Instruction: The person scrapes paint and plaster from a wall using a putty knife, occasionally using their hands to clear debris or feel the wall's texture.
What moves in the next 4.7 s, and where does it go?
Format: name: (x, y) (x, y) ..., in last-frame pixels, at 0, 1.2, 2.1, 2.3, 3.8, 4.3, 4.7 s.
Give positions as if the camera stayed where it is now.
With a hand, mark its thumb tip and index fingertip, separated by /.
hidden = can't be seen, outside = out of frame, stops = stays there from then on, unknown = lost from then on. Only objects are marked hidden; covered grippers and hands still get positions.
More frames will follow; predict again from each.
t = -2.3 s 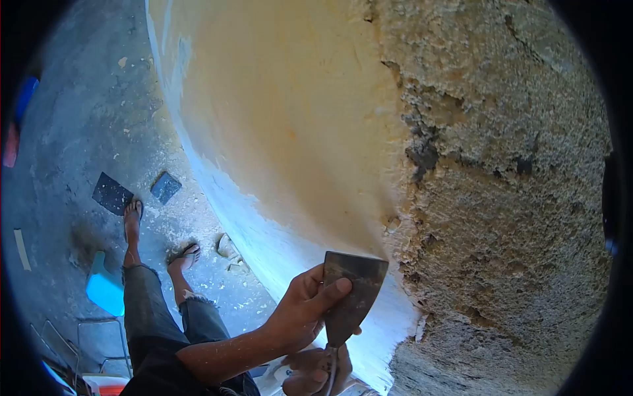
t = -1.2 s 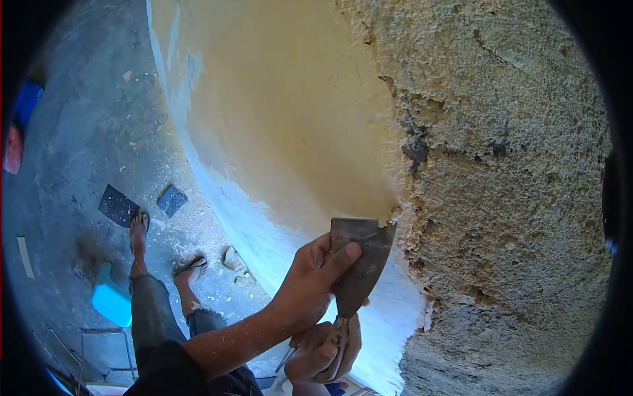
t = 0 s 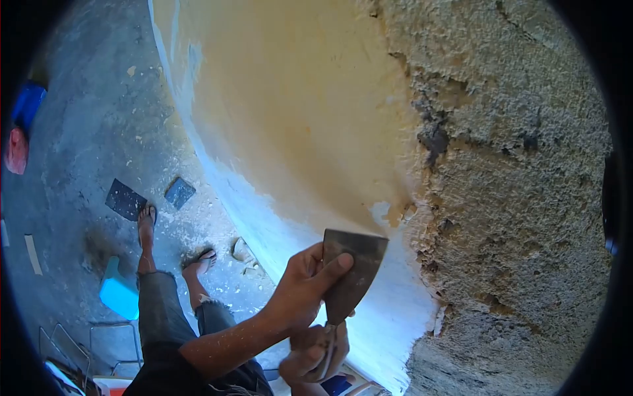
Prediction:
metal putty knife: (345, 295) (347, 288) (337, 292) (341, 293) (342, 267) (332, 256) (338, 239)
left hand: (349, 259)/(355, 258) (346, 247)/(352, 253) (344, 255)/(348, 256) (342, 251)/(350, 252) (336, 229)/(349, 233) (326, 202)/(344, 211) (337, 189)/(348, 197)
right hand: (319, 350)/(332, 320) (314, 336)/(331, 313) (295, 334)/(318, 318) (313, 336)/(337, 315) (320, 307)/(308, 305) (310, 294)/(298, 295) (317, 285)/(304, 268)

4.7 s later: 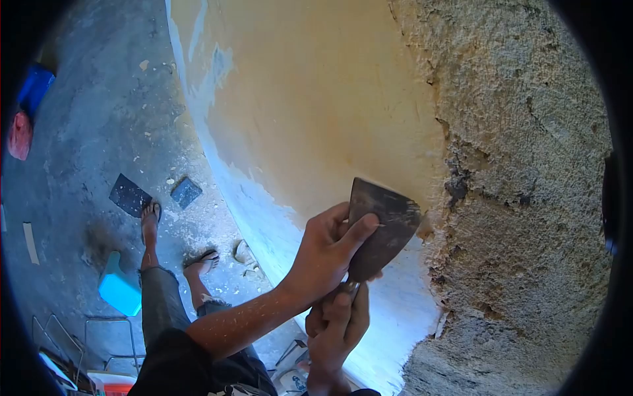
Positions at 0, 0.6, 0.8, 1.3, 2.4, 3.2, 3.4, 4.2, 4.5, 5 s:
metal putty knife: (369, 255) (374, 263) (362, 268) (375, 268) (374, 295) (382, 290) (369, 294) (359, 293) (355, 281) (346, 295)
left hand: (376, 217)/(377, 220) (379, 229)/(377, 233) (371, 236)/(366, 237) (390, 221)/(386, 223) (383, 268)/(380, 266) (392, 253)/(394, 257) (377, 256)/(378, 264) (365, 257)/(365, 264) (359, 246)/(362, 254) (347, 255)/(350, 265)
right hand: (350, 293)/(334, 279) (348, 302)/(336, 291) (334, 293)/(324, 287) (355, 302)/(334, 301) (357, 318)/(346, 317) (365, 317)/(353, 317) (354, 318)/(344, 320) (341, 320)/(332, 315) (337, 310)/(329, 312) (326, 319)/(323, 309)

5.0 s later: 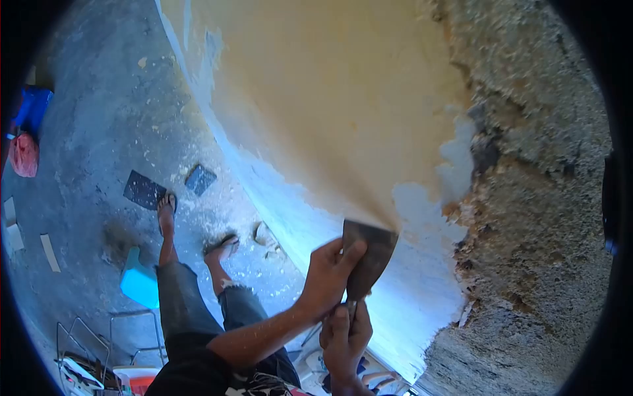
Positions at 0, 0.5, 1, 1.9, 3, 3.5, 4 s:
metal putty knife: (362, 280) (359, 285) (346, 285) (377, 281) (371, 265) (374, 291) (345, 251)
left hand: (361, 236)/(366, 246) (358, 249)/(363, 258) (350, 246)/(358, 255) (365, 233)/(384, 253) (354, 215)/(381, 239) (365, 233)/(388, 254) (336, 203)/(363, 230)
right hand: (341, 308)/(339, 296) (338, 310)/(335, 300) (330, 301)/(327, 294) (353, 323)/(372, 286) (357, 304)/(353, 271) (343, 327)/(341, 290) (338, 296)/(330, 276)

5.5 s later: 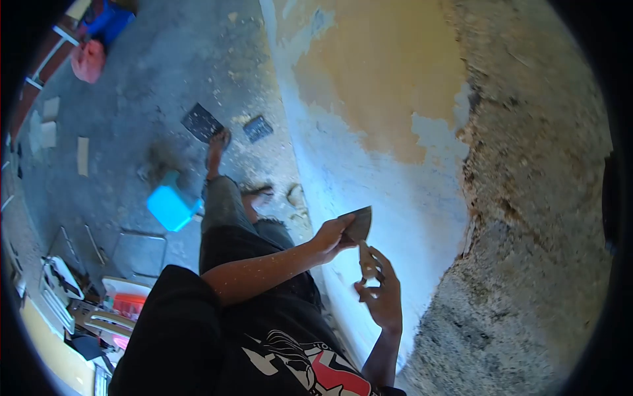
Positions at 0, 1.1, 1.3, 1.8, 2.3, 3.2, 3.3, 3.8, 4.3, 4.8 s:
metal putty knife: (361, 240) (278, 257) (235, 274) (261, 174) (436, 101) (445, 172) (443, 185) (440, 174) (437, 188) (448, 191)
left hand: (352, 216)/(360, 219) (113, 136)/(114, 137) (110, 90)/(113, 90) unknown
right hand: (352, 283)/(372, 250) (277, 252)/(278, 251) (229, 258)/(240, 256) (246, 162)/(249, 180) (453, 69)/(447, 90) (464, 153)/(435, 143) (466, 164)/(437, 155) (469, 146)/(446, 149) (454, 171)/(429, 159) (472, 160)/(448, 154)

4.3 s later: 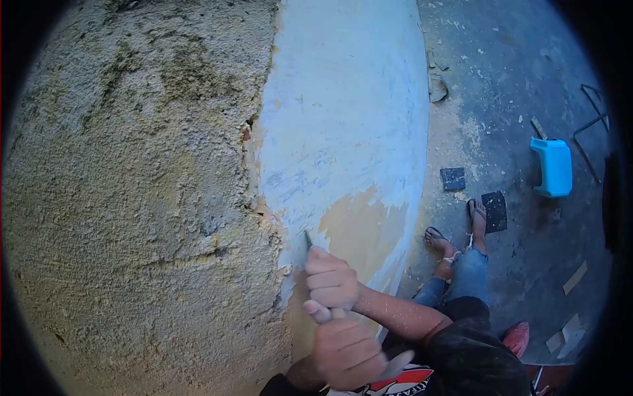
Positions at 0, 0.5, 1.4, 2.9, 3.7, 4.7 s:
metal putty knife: (322, 277) (312, 290) (338, 257) (337, 276) (336, 258) (336, 266)
left hand: (404, 349)/(367, 361) (371, 364)/(336, 367) (383, 306)/(357, 318) (386, 322)/(364, 335) (371, 302)/(352, 324) (400, 300)/(376, 322)
right hand: (305, 297)/(330, 297) (285, 303)/(312, 305) (308, 272)/(329, 277) (311, 297)/(335, 292) (305, 284)/(326, 282) (310, 287)/(331, 281)

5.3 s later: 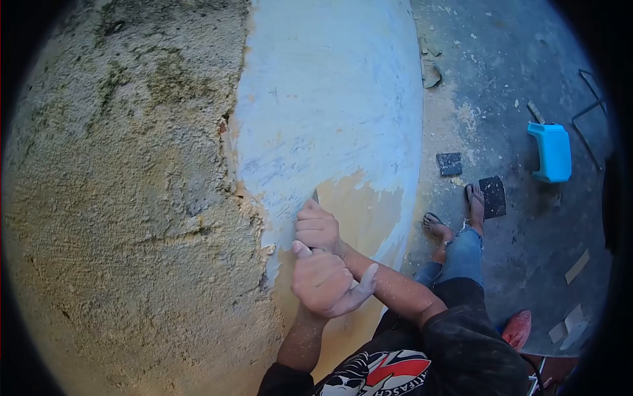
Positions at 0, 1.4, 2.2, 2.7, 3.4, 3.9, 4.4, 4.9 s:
metal putty knife: (316, 226) (317, 245) (324, 240) (329, 229) (324, 236) (327, 223) stops
left hand: (369, 275)/(344, 292) (374, 285)/(346, 306) (376, 273)/(354, 298) (374, 253)/(358, 279) (388, 256)/(365, 285) (395, 249)/(369, 273) (391, 260)/(367, 285) (389, 261)/(365, 283)
right hand: (293, 247)/(313, 244) (294, 260)/(314, 257) (300, 258)/(318, 251) (304, 239)/(326, 241) (310, 246)/(323, 238) (314, 237)/(327, 230) (312, 250)/(330, 239) (317, 249)/(331, 238)

